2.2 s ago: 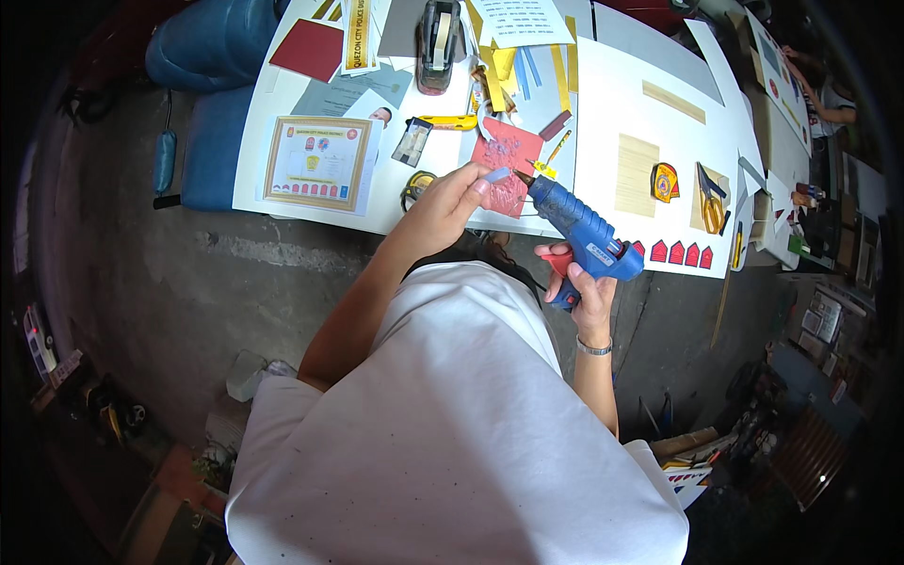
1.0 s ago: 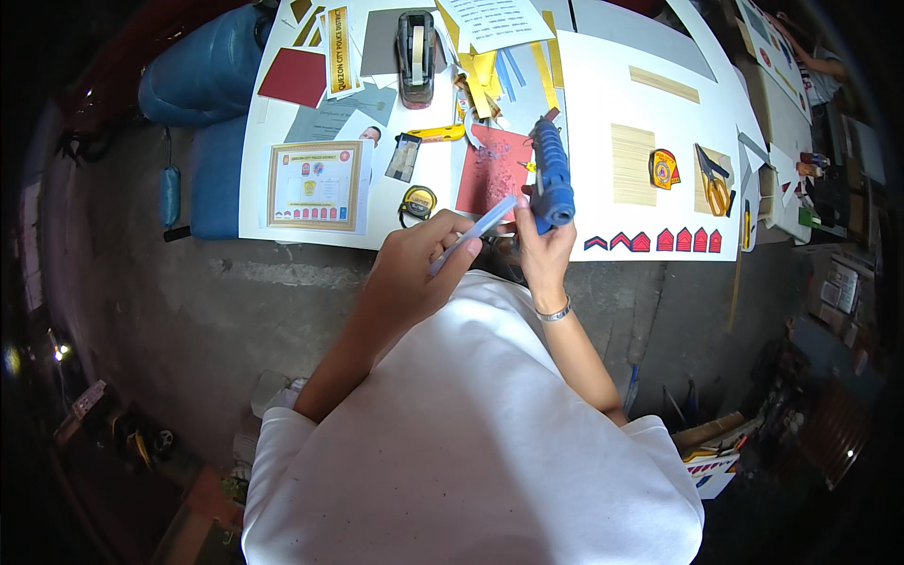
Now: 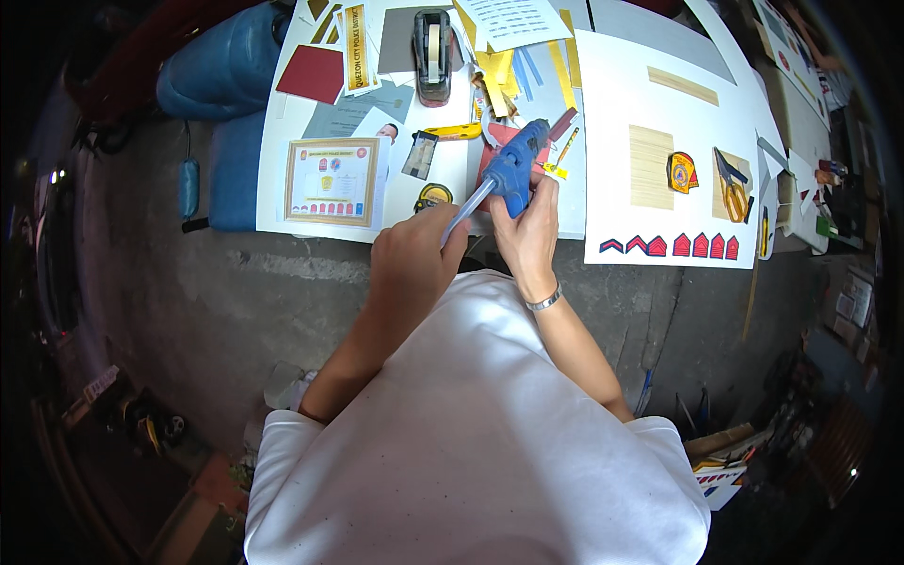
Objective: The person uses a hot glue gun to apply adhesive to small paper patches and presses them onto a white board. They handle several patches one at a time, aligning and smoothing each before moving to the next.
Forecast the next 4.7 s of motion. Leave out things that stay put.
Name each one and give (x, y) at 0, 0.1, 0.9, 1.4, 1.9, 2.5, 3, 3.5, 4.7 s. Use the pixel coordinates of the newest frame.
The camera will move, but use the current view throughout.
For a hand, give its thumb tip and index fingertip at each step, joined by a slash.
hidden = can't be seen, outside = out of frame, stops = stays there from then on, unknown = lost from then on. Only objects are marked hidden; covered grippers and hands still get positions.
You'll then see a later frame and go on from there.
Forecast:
blue hot glue gun: (516, 162) (514, 164) (528, 199) (546, 192) (541, 188) (539, 192) (542, 191) (535, 193) (555, 190)
translucent glue stick: (463, 213) (461, 214) (517, 248) (611, 244) (573, 229) (581, 213) (584, 206) (580, 201) (659, 231)
left hand: (462, 226)/(454, 216) (460, 228)/(450, 217) (507, 225)/(515, 212) (476, 222)/(462, 196) (566, 235)/(576, 213) (558, 212)/(567, 186) (563, 211)/(568, 182) (557, 209)/(558, 178) (437, 172)/(411, 152)
right hand: (496, 193)/(527, 180) (496, 197)/(527, 181) (521, 225)/(534, 217) (537, 221)/(546, 226) (535, 222)/(547, 218) (529, 224)/(541, 219) (530, 222)/(542, 217) (531, 223)/(542, 219) (544, 219)/(546, 219)

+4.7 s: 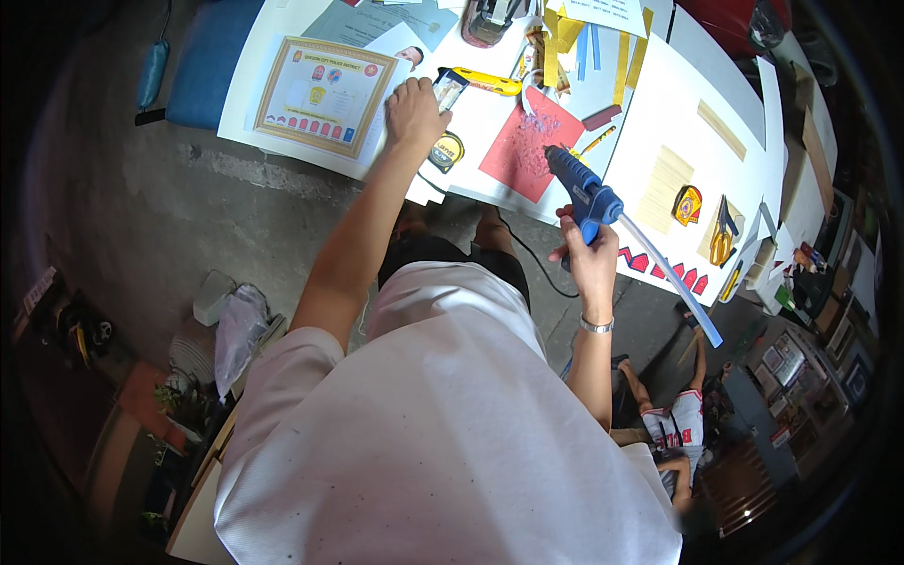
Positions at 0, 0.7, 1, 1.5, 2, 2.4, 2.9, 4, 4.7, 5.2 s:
blue hot glue gun: (585, 191) (598, 201) (587, 200) (572, 207) (567, 202) (566, 205) (566, 206) (579, 232) (570, 235) (582, 238)
translucent glue stick: (672, 275) (692, 302) (693, 305) (690, 311) (694, 302) (696, 305) (694, 305) (705, 317) (707, 322) (717, 334)
navy rectangular PNP patch: (446, 90) (449, 128) (457, 142) (456, 159) (453, 170) (461, 168) (467, 173) (479, 196) (474, 197) (477, 203)
left hand: (448, 114)/(426, 84) (414, 103)/(467, 102) (430, 117)/(473, 115) (436, 137)/(468, 127) (435, 148)/(469, 131) (441, 149)/(471, 127) (442, 153)/(474, 132) (444, 164)/(497, 155) (451, 159)/(498, 155) (452, 168)/(496, 160)
right hand: (566, 218)/(564, 215) (578, 232)/(568, 215) (570, 241)/(560, 219) (558, 242)/(548, 216) (547, 241)/(544, 211) (551, 240)/(540, 219) (549, 242)/(541, 220) (564, 268)/(561, 249) (558, 273)/(555, 250) (569, 279)/(562, 255)

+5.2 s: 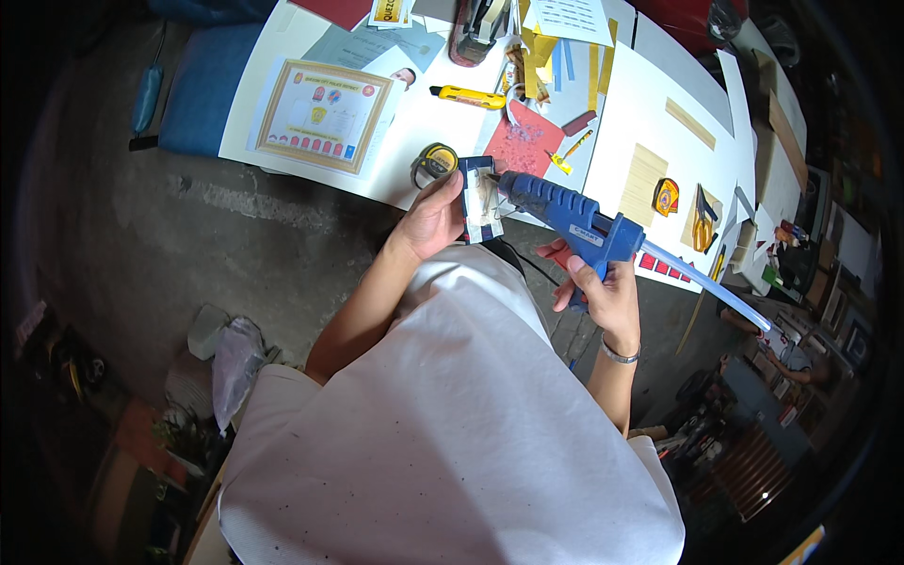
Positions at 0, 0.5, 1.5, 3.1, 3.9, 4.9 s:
blue hot glue gun: (576, 219) (575, 222) (581, 221) (584, 228) (583, 238) (587, 239)
translucent glue stick: (709, 284) (709, 296) (710, 307) (708, 315) (708, 326) (705, 345)
navy rectangular PNP patch: (480, 199) (474, 196) (478, 198) (478, 193) (477, 191) (489, 178)
left hand: (455, 170)/(492, 163) (452, 176)/(485, 152) (454, 181)/(487, 154) (451, 179)/(485, 145) (447, 178)/(489, 149) (460, 160)/(497, 131)
right hand: (570, 255)/(561, 238) (566, 259)/(557, 239) (569, 260)/(562, 239) (569, 265)/(566, 246) (569, 274)/(565, 263) (568, 277)/(571, 248)

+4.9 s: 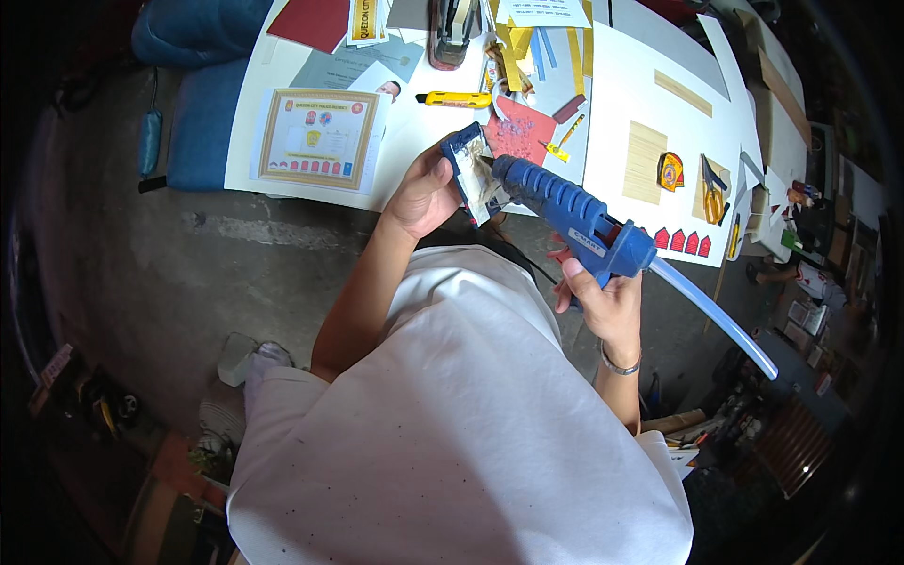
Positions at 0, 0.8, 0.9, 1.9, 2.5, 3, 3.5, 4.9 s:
blue hot glue gun: (581, 220) (581, 228) (581, 228) (592, 230) (596, 224) (590, 236) (584, 240) (599, 243)
translucent glue stick: (719, 315) (721, 324) (723, 319) (730, 333) (731, 323) (726, 341) (729, 337) (732, 345)
right hand: (565, 261)/(567, 232) (567, 266)/(567, 242) (567, 270)/(567, 252) (576, 269)/(579, 241) (577, 261)/(586, 235) (570, 274)/(578, 247) (566, 281)/(574, 270) (580, 283)/(589, 271)

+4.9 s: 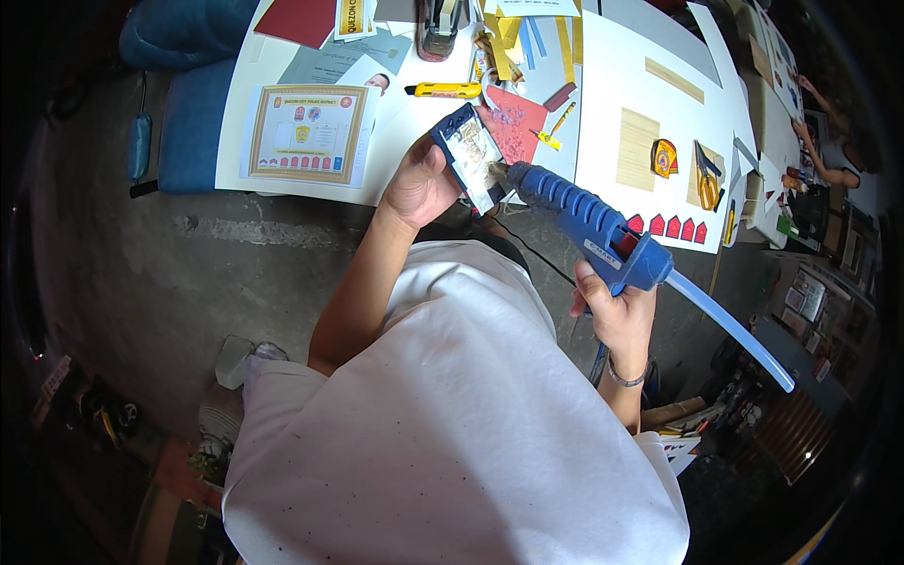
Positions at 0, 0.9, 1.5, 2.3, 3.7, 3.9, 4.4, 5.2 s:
blue hot glue gun: (595, 227) (593, 230) (592, 229) (586, 238) (587, 216) (591, 222) (587, 241) (532, 143)
translucent glue stick: (734, 328) (732, 331) (733, 337) (734, 338) (736, 331) (735, 338) (725, 348) (556, 228)
navy rectangular PNP patch: (472, 158) (465, 152) (465, 151) (456, 142) (472, 164) (469, 165) (456, 160) (270, 142)
left hand: (431, 151)/(474, 105) (420, 148)/(465, 98) (422, 149)/(471, 100) (407, 139)/(452, 90) (428, 161)/(478, 111) (423, 164)/(476, 109) (410, 165)/(455, 100) (217, 167)/(245, 100)
right hand: (577, 268)/(586, 256) (577, 270)/(584, 253) (572, 273)/(577, 267) (571, 281)/(575, 281) (573, 261)/(587, 243) (576, 266)/(592, 257) (569, 276)/(584, 264) (512, 152)/(523, 152)

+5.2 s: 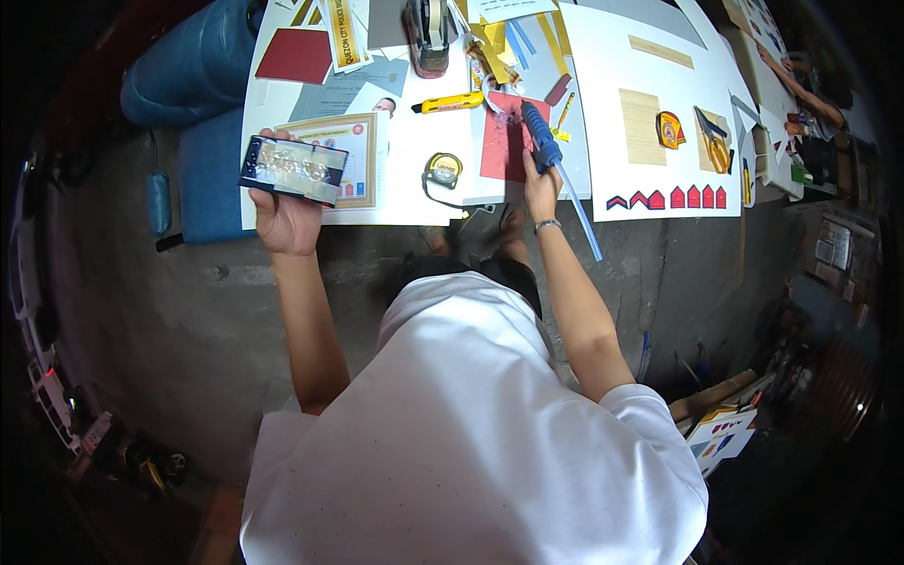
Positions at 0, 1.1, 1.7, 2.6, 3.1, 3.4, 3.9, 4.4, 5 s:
navy rectangular PNP patch: (294, 169) (563, 188) (738, 281) (741, 216) (723, 194) stops
left hand: (246, 196)/(263, 134) (546, 182)/(540, 138) (739, 275)/(731, 255) (721, 238)/(714, 238) (720, 217)/(714, 213) (721, 209)/(716, 204) stops
right hand: (524, 152)/(535, 150) (572, 283)/(572, 285) (734, 304)/(742, 306) (747, 225)/(746, 227) (731, 201)/(728, 203) stops

